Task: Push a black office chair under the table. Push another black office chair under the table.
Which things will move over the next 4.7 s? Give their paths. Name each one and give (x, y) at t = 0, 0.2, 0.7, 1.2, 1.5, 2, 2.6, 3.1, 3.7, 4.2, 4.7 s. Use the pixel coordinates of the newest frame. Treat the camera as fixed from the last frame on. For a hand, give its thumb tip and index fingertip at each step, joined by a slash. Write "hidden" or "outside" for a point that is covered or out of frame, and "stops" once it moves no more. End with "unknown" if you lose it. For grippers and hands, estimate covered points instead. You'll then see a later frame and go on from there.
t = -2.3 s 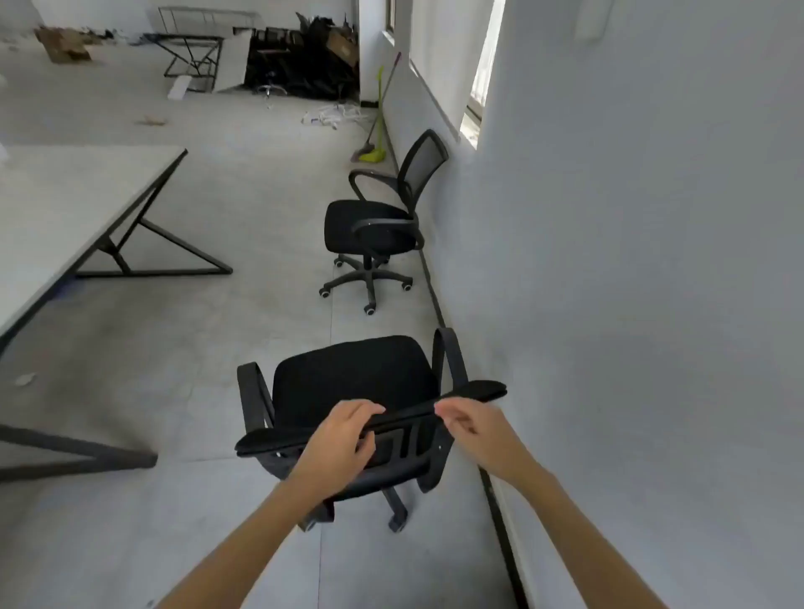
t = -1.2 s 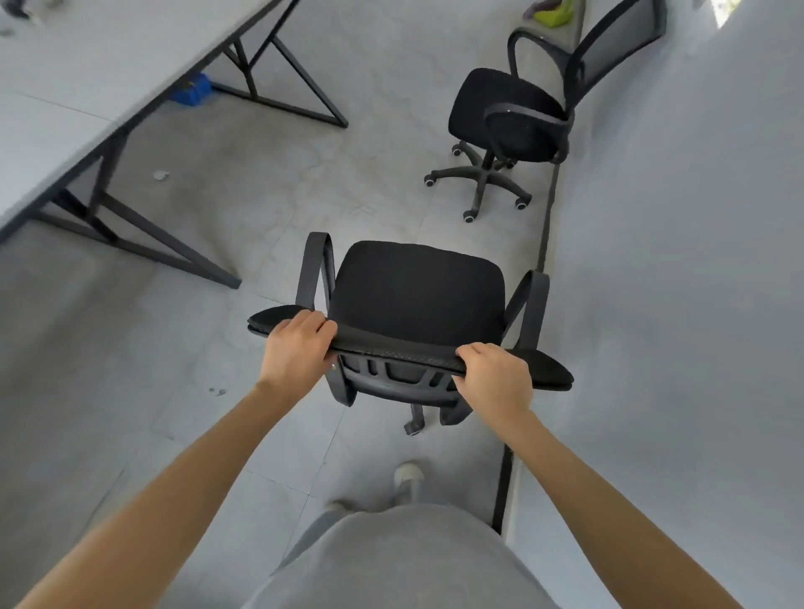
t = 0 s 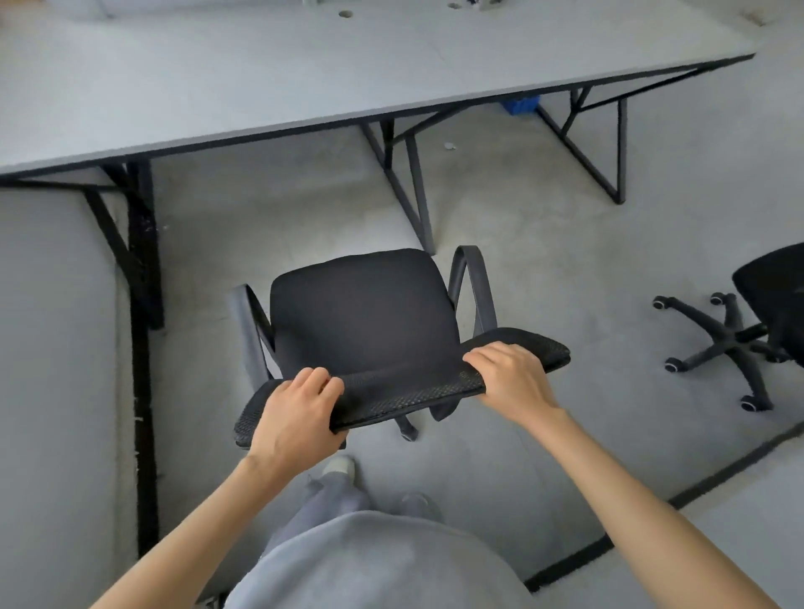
black office chair with black base: (374, 352) (348, 352) (288, 318) (213, 265) (184, 237) (174, 217) (170, 215) (170, 215) hidden hidden hidden
left hand: (330, 435)/(330, 409) (338, 440)/(327, 423) (250, 375)/(240, 365) (138, 278)/(133, 268) (111, 225)/(105, 220) (76, 182)/(72, 177) (85, 119)/(101, 115) (248, 219)/(262, 218) (457, 249)/(472, 251) (687, 284)/(706, 291) outside
right hand: (482, 393)/(474, 369) (465, 360)/(454, 345) (375, 310)/(371, 301) (265, 231)/(261, 223) (224, 184)/(222, 178) (194, 153)/(193, 147) (189, 135)/(178, 117) (303, 290)/(310, 273) (493, 368)/(504, 355) (737, 378)/(749, 365) outside

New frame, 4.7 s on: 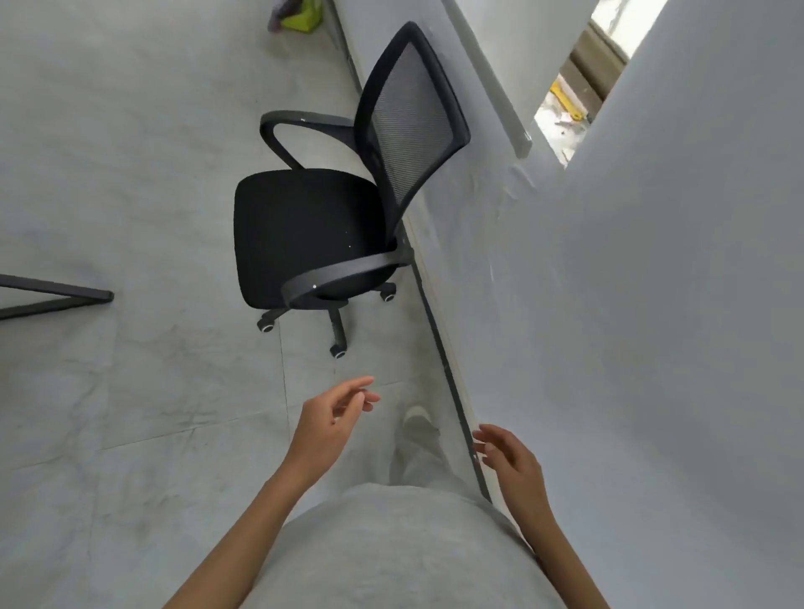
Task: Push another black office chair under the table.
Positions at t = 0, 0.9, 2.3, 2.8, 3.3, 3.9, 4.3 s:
black office chair with black base: (337, 226) (342, 221) (315, 256) (312, 265) (295, 275) (275, 326) (245, 365)
left hand: (359, 396)/(375, 382) (357, 184)/(364, 181) (306, 274)/(289, 248) (226, 283)/(225, 266) (205, 304)/(208, 294) (304, 383)/(295, 364) (293, 393)/(284, 388)
right hand: (486, 447)/(475, 431) (459, 132)/(452, 131) (397, 202)/(380, 163) (360, 217)/(346, 210) (337, 234)/(323, 221) (358, 230)/(332, 231) (316, 232)/(293, 247)

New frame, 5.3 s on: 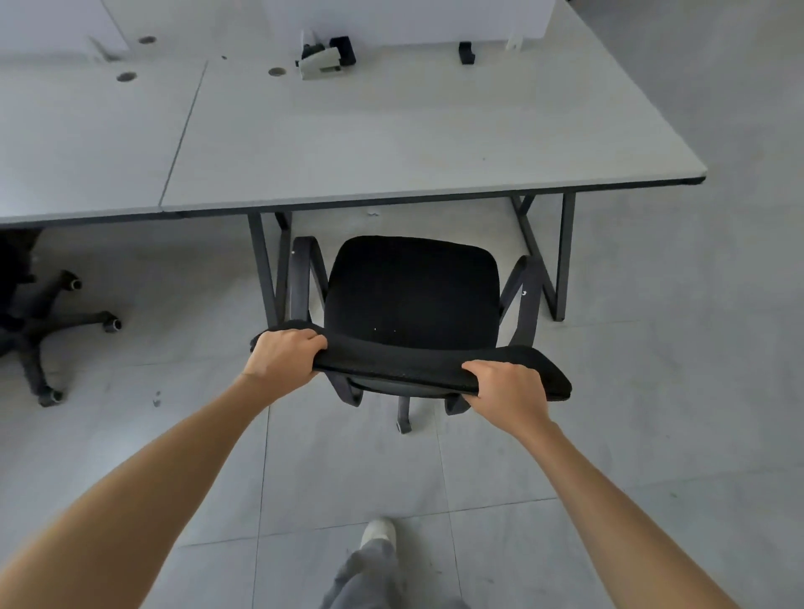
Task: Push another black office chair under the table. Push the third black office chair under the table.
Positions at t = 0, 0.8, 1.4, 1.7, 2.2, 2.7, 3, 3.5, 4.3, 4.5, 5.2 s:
black office chair with black base: (412, 326) (383, 206) (388, 208) (354, 281) stops
left hand: (317, 358)/(321, 347) (345, 233)/(332, 236) (342, 229)/(341, 218) (439, 262)/(461, 256) (713, 305)/(732, 309) (775, 253)/(796, 252) outside outside outside outside outside
right hand: (463, 383)/(464, 365) (403, 219)/(413, 233) (414, 227)/(420, 221) (532, 282)/(535, 271) (734, 448)/(741, 436) outside outside outside outside outside outside

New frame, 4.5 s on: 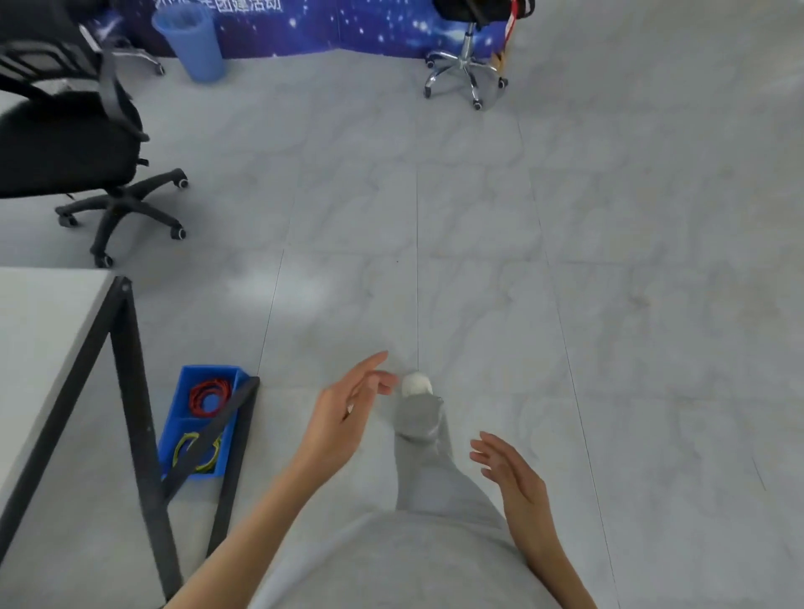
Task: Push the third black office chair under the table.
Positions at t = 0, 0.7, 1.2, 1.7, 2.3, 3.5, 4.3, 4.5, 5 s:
black office chair with black base: (73, 138) (73, 138) (73, 138) (73, 138) (73, 138) (69, 129) (64, 140) (66, 144) (58, 170)
left hand: (372, 380)/(388, 356) (307, 94)/(315, 92) outside outside outside outside outside outside outside
right hand: (492, 459)/(476, 439) (384, 98)/(372, 91) (344, 20)/(336, 15) outside outside outside outside outside outside

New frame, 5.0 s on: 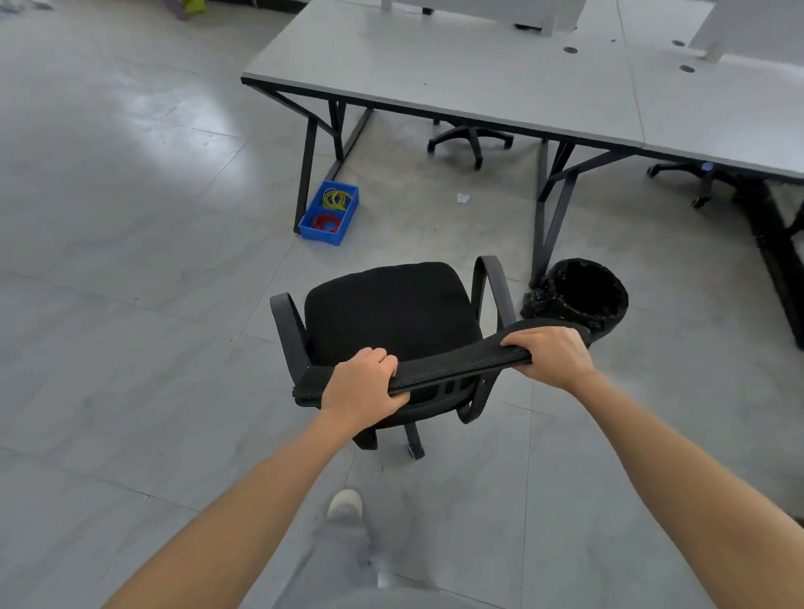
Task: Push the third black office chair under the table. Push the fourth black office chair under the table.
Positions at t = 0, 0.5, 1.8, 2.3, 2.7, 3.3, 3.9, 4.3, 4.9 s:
black office chair with black base: (400, 345) (387, 287) (418, 208) (430, 208) (430, 209) (447, 195) stops
left hand: (407, 385)/(390, 377) (330, 269)/(325, 255) (352, 111)/(353, 106) (379, 100)/(376, 96) (381, 103)/(380, 97) (389, 91)/(398, 93) (510, 218)/(517, 227) (612, 294)/(623, 306) outside
right hand: (511, 359)/(501, 345) (433, 277)/(433, 271) (413, 142)/(416, 136) (443, 126)/(445, 120) (446, 130)/(449, 119) (447, 137)/(453, 130) (421, 287)/(432, 295) (645, 417)/(673, 414) outside

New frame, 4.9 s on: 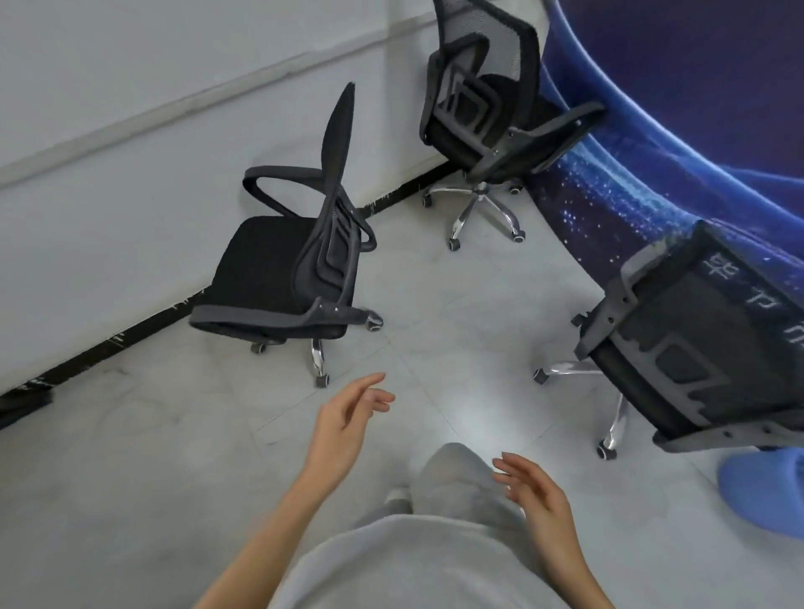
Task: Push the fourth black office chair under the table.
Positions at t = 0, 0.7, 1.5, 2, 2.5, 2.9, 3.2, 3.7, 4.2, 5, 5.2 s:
black office chair with chrome base: (291, 264) (295, 272) (299, 285) (309, 305) (284, 334) (213, 362) (173, 373) (81, 426) (6, 485) outside outside
left hand: (371, 392)/(389, 380) (355, 198)/(329, 180) (350, 220)/(340, 208) (391, 199)/(382, 192) (334, 207)/(333, 212) (222, 242)/(221, 252) (138, 261)/(139, 274) outside outside outside outside
right hand: (506, 479)/(497, 461) (388, 118)/(371, 105) (359, 143)/(347, 141) (343, 134)/(331, 133) (297, 158)/(287, 157) (192, 186)/(189, 185) (111, 196)/(110, 205) outside outside outside outside

